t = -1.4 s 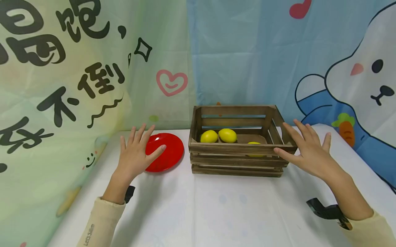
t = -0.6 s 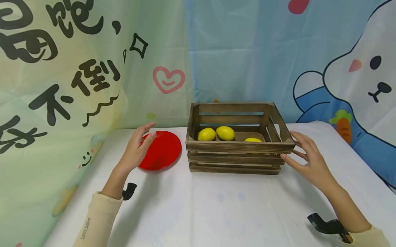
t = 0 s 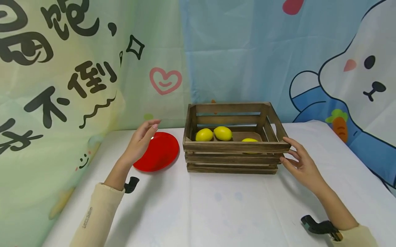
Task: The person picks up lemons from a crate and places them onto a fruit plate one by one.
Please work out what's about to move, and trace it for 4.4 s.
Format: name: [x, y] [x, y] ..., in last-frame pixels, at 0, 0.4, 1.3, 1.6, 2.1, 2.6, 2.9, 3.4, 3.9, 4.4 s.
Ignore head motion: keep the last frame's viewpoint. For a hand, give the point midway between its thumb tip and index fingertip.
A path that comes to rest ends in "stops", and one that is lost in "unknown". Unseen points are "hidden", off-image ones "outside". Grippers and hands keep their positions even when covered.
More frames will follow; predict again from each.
left hand: [169, 124] [185, 118] [217, 101] [225, 99] [239, 99] [255, 102] [262, 102] [267, 107] [268, 117] [269, 125]

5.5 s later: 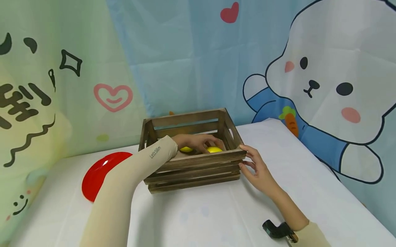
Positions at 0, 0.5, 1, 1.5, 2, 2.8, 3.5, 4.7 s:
yellow lemon: [213, 151] [213, 151] [211, 152] [215, 144] [215, 140] [212, 130] [198, 124] [147, 117]
left hand: [225, 150] [226, 153] [224, 154] [225, 144] [225, 141] [224, 130] [211, 124] [163, 115]

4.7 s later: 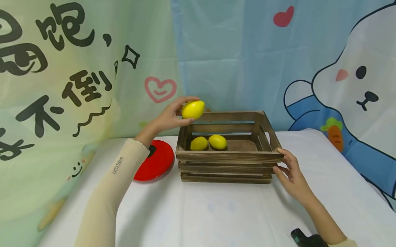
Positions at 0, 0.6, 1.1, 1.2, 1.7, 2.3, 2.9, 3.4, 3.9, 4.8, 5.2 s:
yellow lemon: [193, 110] [169, 115] [162, 131] [160, 133] [155, 143] stops
left hand: [205, 111] [181, 115] [174, 131] [173, 133] [167, 142] [165, 143] [165, 135] [169, 121] [186, 111] [215, 126] [228, 123]

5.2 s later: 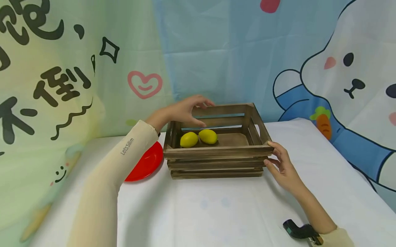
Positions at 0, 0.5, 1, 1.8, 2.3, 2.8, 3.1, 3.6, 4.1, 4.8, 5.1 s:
yellow lemon: [208, 137] [208, 137] [208, 137] [208, 137] [208, 137] [209, 139] [214, 138] [218, 132] [218, 118] [200, 101] [182, 100]
left hand: [217, 118] [221, 122] [230, 119] [225, 132] [221, 137] [222, 141] [226, 139] [229, 133] [229, 121] [212, 102] [195, 97]

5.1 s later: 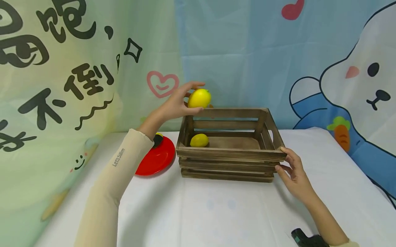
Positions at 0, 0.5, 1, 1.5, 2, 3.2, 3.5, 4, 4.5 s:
yellow lemon: [199, 100] [179, 109] [163, 118] [152, 129] [143, 140] [139, 148] stops
left hand: [212, 99] [192, 108] [176, 117] [164, 127] [155, 138] [153, 146] [151, 139] [161, 122] [185, 111]

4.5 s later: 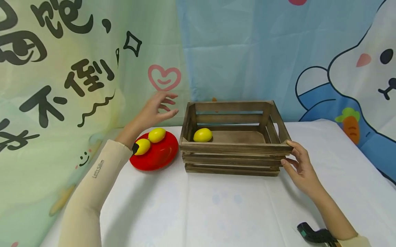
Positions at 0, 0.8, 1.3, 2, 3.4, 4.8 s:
yellow lemon: [202, 135] [202, 135] [202, 135] [202, 136] [214, 133] [221, 113]
left hand: [187, 107] [220, 126] [219, 132] [218, 136] [226, 132] [230, 112]

